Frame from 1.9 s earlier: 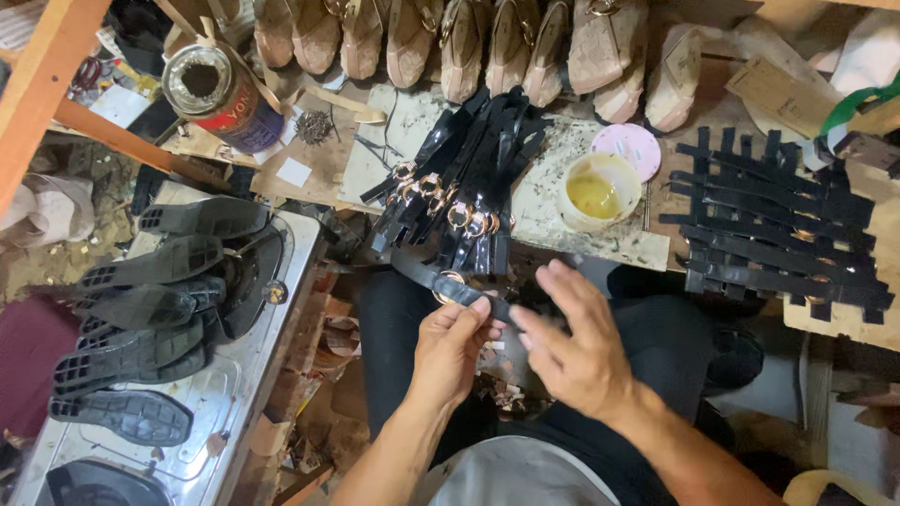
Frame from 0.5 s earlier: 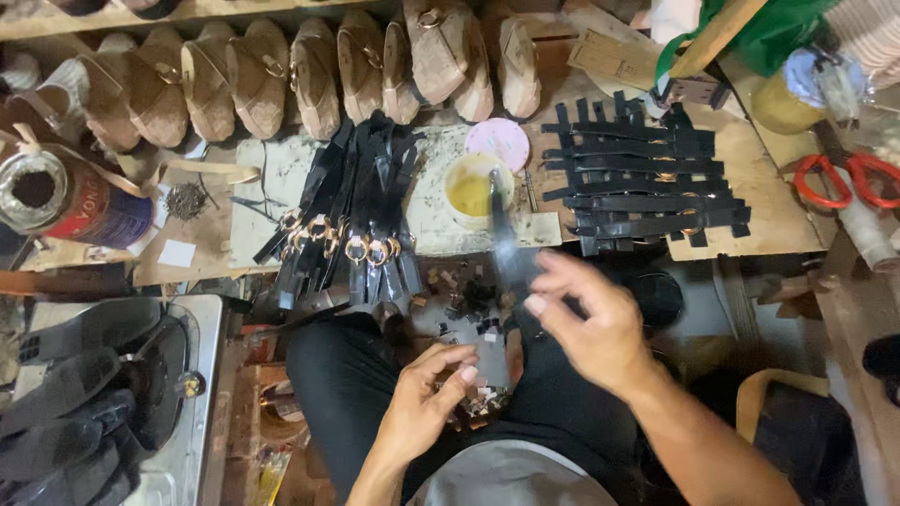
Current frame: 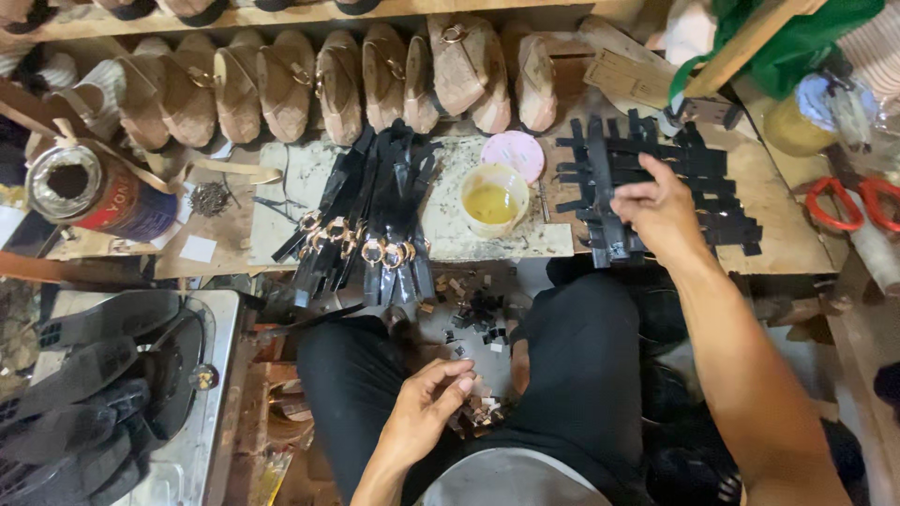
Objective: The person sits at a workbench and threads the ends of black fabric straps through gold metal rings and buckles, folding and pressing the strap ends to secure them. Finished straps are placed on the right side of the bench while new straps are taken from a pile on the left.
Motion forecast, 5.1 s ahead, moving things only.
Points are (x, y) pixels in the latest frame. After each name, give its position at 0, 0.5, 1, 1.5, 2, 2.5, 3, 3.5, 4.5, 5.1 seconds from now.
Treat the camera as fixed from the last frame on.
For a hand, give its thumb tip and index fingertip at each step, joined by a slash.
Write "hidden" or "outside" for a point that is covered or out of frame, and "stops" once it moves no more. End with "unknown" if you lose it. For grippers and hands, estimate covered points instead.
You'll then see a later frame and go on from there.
black strap with gold ring: hidden hidden (377, 207) (389, 306) (410, 385) (424, 355) (372, 337) (382, 343) (426, 338) (441, 310)
left hand: (467, 382)/(474, 369) (452, 362)/(452, 348) (410, 240)/(391, 231) (400, 322)/(392, 304) (421, 395)/(417, 368) (436, 358)/(431, 338) (395, 334)/(379, 318) (411, 339)/(396, 322) (420, 337)/(426, 311) (431, 316)/(431, 290)
right hand: (618, 203)/(643, 157) (613, 207)/(623, 178) (572, 286)/(572, 258) (517, 249)/(525, 219) (479, 230)/(496, 200) (475, 244)/(485, 205) (450, 355)/(432, 324) (466, 339)/(436, 329) (461, 349)/(451, 302) (460, 330)/(442, 293)

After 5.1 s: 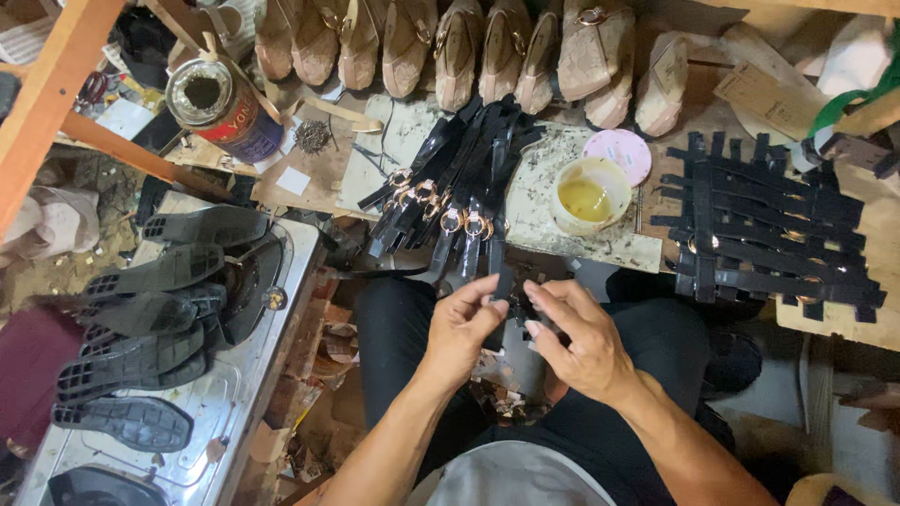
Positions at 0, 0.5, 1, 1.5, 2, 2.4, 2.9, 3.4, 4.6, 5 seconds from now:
black strap with gold ring: (517, 302) (512, 311) (520, 313) (499, 316) (696, 294) (725, 230) (722, 223) stops
black strap with gold ring: hidden hidden hidden hidden hidden hidden hidden (400, 194) (457, 374) (489, 373)
left hand: (503, 306)/(507, 280) (513, 321)/(520, 290) (517, 336)/(521, 299) (487, 303)/(486, 275) (487, 335)/(491, 307) (474, 345)/(480, 324) (473, 334)/(478, 319) (411, 222)/(398, 194) (457, 340)/(458, 322) (499, 339)/(511, 319)
right hand: (533, 327)/(527, 286) (549, 315)/(523, 296) (562, 308)/(537, 287) (512, 373)/(517, 314) (691, 296)/(720, 252) (732, 227)/(779, 184) (750, 221)/(780, 193) (711, 283)/(723, 263) (569, 261)/(585, 247) (533, 337)/(515, 312)

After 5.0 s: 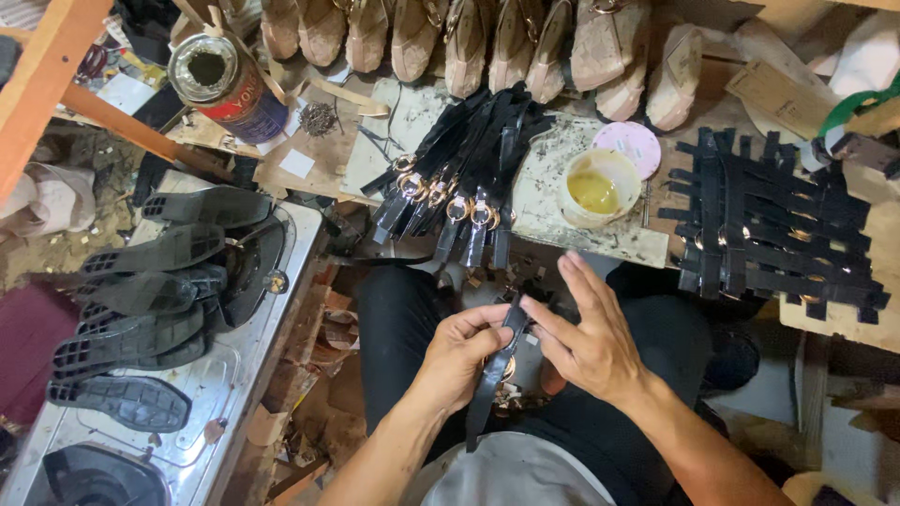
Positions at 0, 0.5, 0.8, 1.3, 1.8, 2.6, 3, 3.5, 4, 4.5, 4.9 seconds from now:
black strap with gold ring: (495, 365) (490, 352) (483, 335) (492, 292) (521, 301) (497, 303) (506, 312) (509, 315) (487, 301) (784, 239) (754, 237)
left hand: (506, 332)/(518, 312) (501, 326)/(510, 307) (471, 294)/(473, 279) (410, 281)/(400, 270) (509, 309)/(510, 299) (498, 287)/(508, 266) (506, 299)/(518, 270) (506, 312)/(523, 277) (464, 273)/(473, 245) (455, 319)/(461, 298) (432, 328)/(440, 309)
right hand: (541, 331)/(524, 304) (553, 319)/(530, 299) (521, 345)/(522, 297) (552, 326)/(571, 278) (536, 313)/(548, 248) (538, 297)/(534, 264) (547, 290)/(519, 268) (554, 286)/(531, 259) (523, 353)/(530, 300) (788, 251)/(859, 213) (756, 253)/(797, 220)

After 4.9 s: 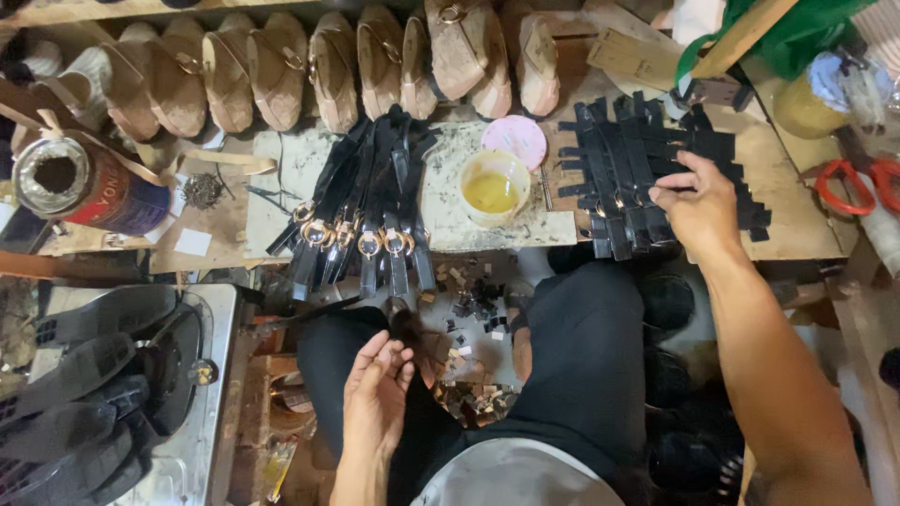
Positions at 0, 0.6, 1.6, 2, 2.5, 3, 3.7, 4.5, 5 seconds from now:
black strap with gold ring: (648, 180) (626, 170) stops
black strap with gold ring: hidden hidden (301, 270) (381, 390) (402, 374) (434, 370) (406, 336) (454, 277) (445, 268)
left hand: (381, 357)/(385, 335) (366, 295)/(359, 281) (305, 266)/(293, 255) (343, 319)/(335, 297) (407, 332)/(406, 311) (444, 344)/(447, 316) (376, 307)/(374, 297) (437, 304)/(424, 266) (439, 281)/(441, 273)
right hand: (654, 193)/(679, 154) (607, 244)/(613, 217) (529, 285)/(526, 257) (475, 231)/(488, 187) (481, 272)/(483, 255) (470, 318)/(436, 310) (463, 366)/(450, 307) (478, 268)/(470, 210) (453, 261)/(437, 210)

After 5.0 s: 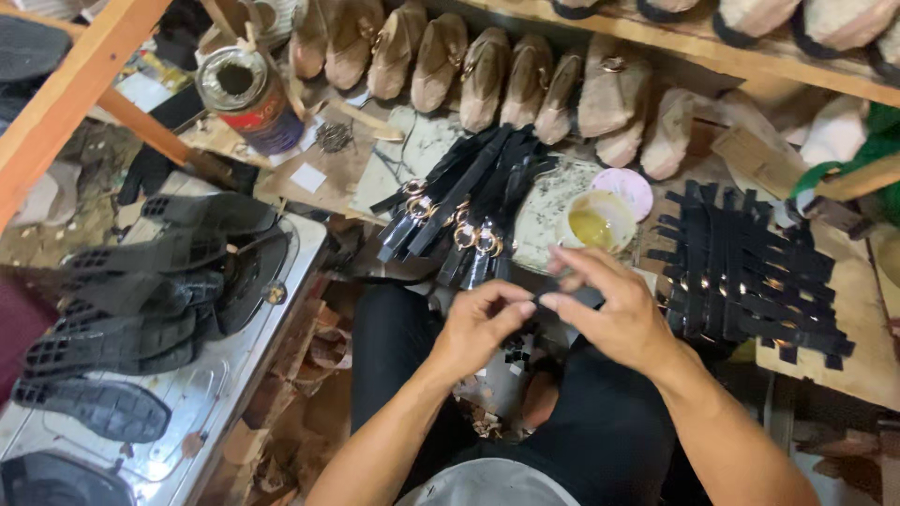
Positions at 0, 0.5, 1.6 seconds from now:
black strap with gold ring: (541, 301) (499, 329) (519, 334)
left hand: (528, 310)/(529, 303) (506, 301)/(515, 283) (516, 327)/(532, 298)
right hand: (557, 298)/(560, 248) (588, 261)/(603, 251) (565, 312)/(549, 278)

